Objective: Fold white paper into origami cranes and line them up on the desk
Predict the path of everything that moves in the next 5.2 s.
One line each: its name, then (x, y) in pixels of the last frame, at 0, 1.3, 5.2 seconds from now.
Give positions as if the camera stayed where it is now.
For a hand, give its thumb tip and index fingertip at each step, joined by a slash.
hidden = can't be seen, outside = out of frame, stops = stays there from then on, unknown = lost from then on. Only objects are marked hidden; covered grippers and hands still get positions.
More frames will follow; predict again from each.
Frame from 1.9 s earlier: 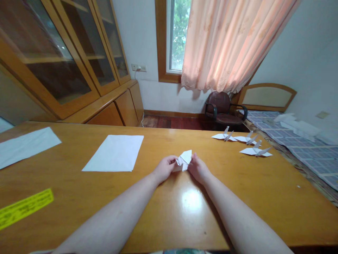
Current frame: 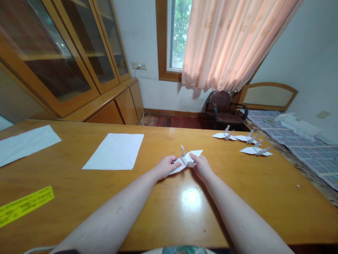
white origami crane: (186, 161) (179, 154) (230, 147)
square white paper sheet: (115, 152) (115, 152) (109, 146)
left hand: (182, 165)/(181, 166) (179, 157)/(179, 158) (91, 147)/(94, 144)

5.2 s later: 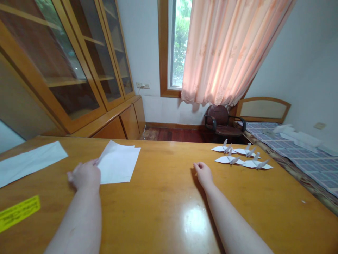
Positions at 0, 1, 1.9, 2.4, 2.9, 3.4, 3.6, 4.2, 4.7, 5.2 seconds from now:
square white paper sheet: (115, 162) (179, 172) (181, 178) (175, 184) (175, 184) (175, 184) (175, 184) (174, 183) (176, 178) (175, 175)
left hand: (97, 162)/(100, 160) (163, 170)/(160, 158) (181, 186)/(173, 167) (163, 168)/(159, 159) (163, 170)/(160, 160) (164, 172)/(162, 160) (164, 172)/(162, 160) (164, 168)/(159, 157) (165, 166)/(162, 159) (160, 170)/(160, 168)
right hand: (194, 163)/(195, 170) (200, 159)/(200, 158) (186, 171)/(190, 161) stops

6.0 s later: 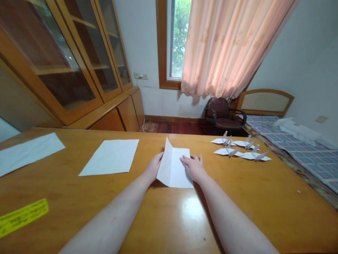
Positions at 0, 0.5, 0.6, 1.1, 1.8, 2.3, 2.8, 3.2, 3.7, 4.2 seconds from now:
left hand: (167, 159)/(170, 154) (173, 169)/(174, 157) (174, 172)/(175, 159) (175, 175)/(175, 162) (175, 175)/(176, 163) (174, 171)/(177, 162) (176, 162)/(174, 152) (175, 157)/(171, 148) (172, 185)/(171, 169) (189, 204)/(174, 192)
right hand: (184, 163)/(179, 160) (185, 159)/(182, 154) (186, 158)/(182, 154) (182, 164)/(185, 152) (186, 162)/(186, 155) (178, 170)/(178, 158) (175, 174)/(178, 157) (175, 174)/(178, 157) (176, 171)/(179, 157) (177, 170)/(179, 157)

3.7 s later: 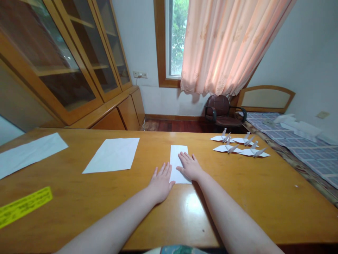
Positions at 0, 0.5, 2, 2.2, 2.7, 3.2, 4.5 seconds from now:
square white paper sheet: (180, 164) (180, 164) (179, 160) (179, 158) (175, 154) (176, 154) (175, 161)
left hand: (173, 181)/(171, 166) (189, 198)/(175, 188) (180, 174)/(182, 168) (178, 170)/(179, 171) (170, 164)/(171, 159) (164, 164)/(155, 149) (165, 169)/(169, 162)
right hand: (176, 167)/(178, 154) (177, 167)/(179, 154) (201, 146)/(194, 146) (201, 146)/(195, 147) (182, 161)/(180, 156) (185, 164)/(184, 158) (187, 162)/(185, 157)

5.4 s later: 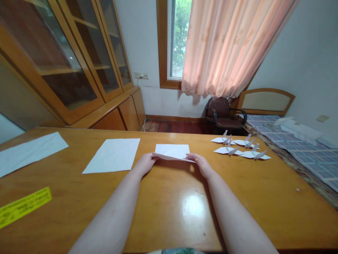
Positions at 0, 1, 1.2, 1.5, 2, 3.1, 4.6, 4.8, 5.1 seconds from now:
left hand: (160, 157)/(162, 157) (159, 159)/(158, 151) (159, 159)/(156, 149) (157, 159)/(154, 149) (180, 175)/(179, 161) (158, 159)/(152, 152) (162, 161)/(156, 149) unknown
right hand: (194, 158)/(186, 155) (192, 159)/(192, 158) (191, 159)/(192, 157) (190, 160)/(194, 156) (181, 165)/(179, 157) unknown

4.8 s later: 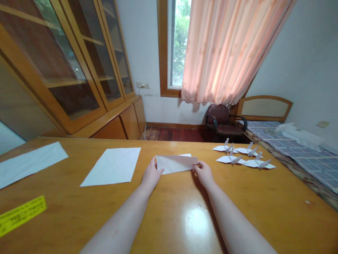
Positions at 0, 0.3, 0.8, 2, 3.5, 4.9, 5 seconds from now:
square white paper sheet: (176, 164) (177, 160) (178, 168) (178, 167) (187, 169) (183, 171) (182, 172)
right hand: (194, 165)/(192, 166) (200, 159)/(193, 165) (194, 165)/(191, 163) (185, 178)/(184, 168) (178, 181)/(175, 167) (181, 158)/(190, 149) (182, 157)/(190, 149)

